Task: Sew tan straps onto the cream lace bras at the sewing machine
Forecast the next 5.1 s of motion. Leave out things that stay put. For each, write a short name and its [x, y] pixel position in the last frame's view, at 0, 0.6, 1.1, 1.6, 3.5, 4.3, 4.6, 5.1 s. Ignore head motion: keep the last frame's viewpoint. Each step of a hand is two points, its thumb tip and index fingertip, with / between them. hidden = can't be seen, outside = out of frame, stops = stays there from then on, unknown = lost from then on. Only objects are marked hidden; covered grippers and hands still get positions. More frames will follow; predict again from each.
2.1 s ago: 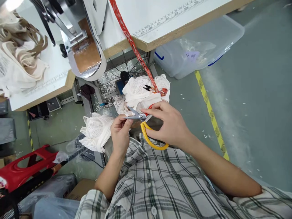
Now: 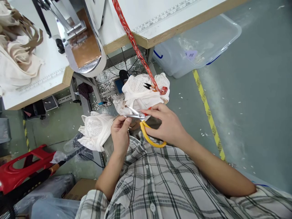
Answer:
scissors with red and yellow handles: [147, 122] [149, 124] [145, 125] [147, 126] outside stops
thread snips on a red ribbon: [152, 88] [152, 88] [152, 88] [152, 88] [150, 79] [158, 82] [168, 82] [148, 98]
cream lace bra: [121, 108] [119, 108] [119, 107] [119, 108] [84, 124] [111, 107] [111, 109] [115, 106]
left hand: [130, 119]/[128, 119] [128, 118]/[125, 117] [130, 120]/[128, 118] [130, 121]/[128, 120] [43, 114]/[47, 117] [100, 116]/[101, 114] [101, 118]/[101, 115] [105, 117]/[104, 114]
right hand: [147, 125]/[143, 110] [146, 126]/[142, 111] [144, 128]/[139, 112] [146, 130]/[140, 114] [152, 93]/[148, 86] [156, 85]/[154, 84] [167, 81]/[163, 73] unknown

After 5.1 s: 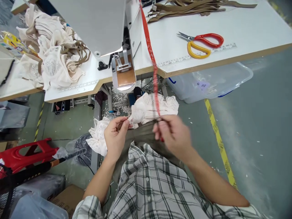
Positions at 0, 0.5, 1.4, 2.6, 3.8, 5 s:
thread snips on a red ribbon: [163, 114] [142, 124] [144, 127] [156, 113] [138, 124] [134, 128]
left hand: [127, 121]/[126, 119] [131, 122]/[130, 120] [132, 127]/[131, 125] [129, 123]/[128, 123] [131, 128]/[131, 125] [124, 124]/[124, 123]

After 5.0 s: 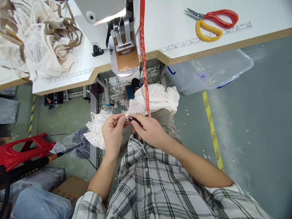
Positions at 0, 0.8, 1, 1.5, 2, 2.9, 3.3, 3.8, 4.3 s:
thread snips on a red ribbon: [136, 120] [137, 118] [137, 115] [136, 115] [142, 113] [132, 118] [132, 118] [139, 116] [137, 116]
right hand: [132, 122]/[129, 123] [132, 119]/[132, 120] [135, 118]/[137, 122] [131, 117]/[131, 119] [136, 115]/[140, 120] [129, 121]/[129, 124] [130, 121]/[128, 124] [132, 118]/[132, 117] [135, 117]/[137, 121]

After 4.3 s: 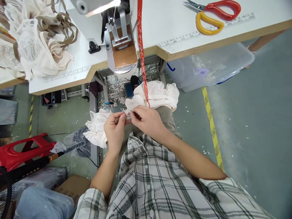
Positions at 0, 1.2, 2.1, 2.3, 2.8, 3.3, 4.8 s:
thread snips on a red ribbon: [136, 114] [148, 107] [156, 112] [151, 111] [148, 110] [157, 115] [156, 113]
cream lace bra: [132, 104] [135, 106] [140, 103] [141, 101] [140, 104] [142, 105] [142, 105]
left hand: [124, 114]/[123, 113] [125, 113]/[124, 113] [131, 114]/[129, 113] [132, 117]/[131, 114] [137, 118]/[138, 116] [136, 117]/[133, 114] [137, 119]/[134, 118]
right hand: [134, 115]/[136, 119] [137, 110]/[139, 113] [142, 114]/[140, 115] [139, 114]/[138, 116] [143, 113]/[145, 115] [144, 120]/[146, 125] [144, 118]/[143, 117]

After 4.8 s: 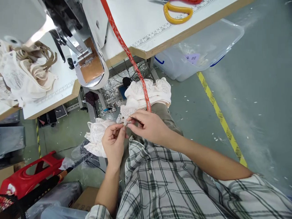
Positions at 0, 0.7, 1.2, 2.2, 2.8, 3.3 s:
thread snips on a red ribbon: [136, 121] [155, 97] [148, 81] hidden hidden hidden
right hand: [132, 125]/[131, 124] [152, 101]/[157, 105] [128, 125]/[126, 127] [141, 112]/[145, 116] [131, 123]/[132, 126] [140, 112]/[140, 114]

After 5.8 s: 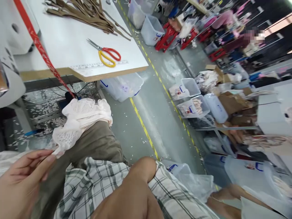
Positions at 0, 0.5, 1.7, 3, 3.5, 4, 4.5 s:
cream lace bra: [60, 140] [62, 138] [40, 153] [39, 155] [43, 151] [35, 151] [18, 177]
tan strap: hidden hidden hidden hidden [43, 196] [26, 181] outside

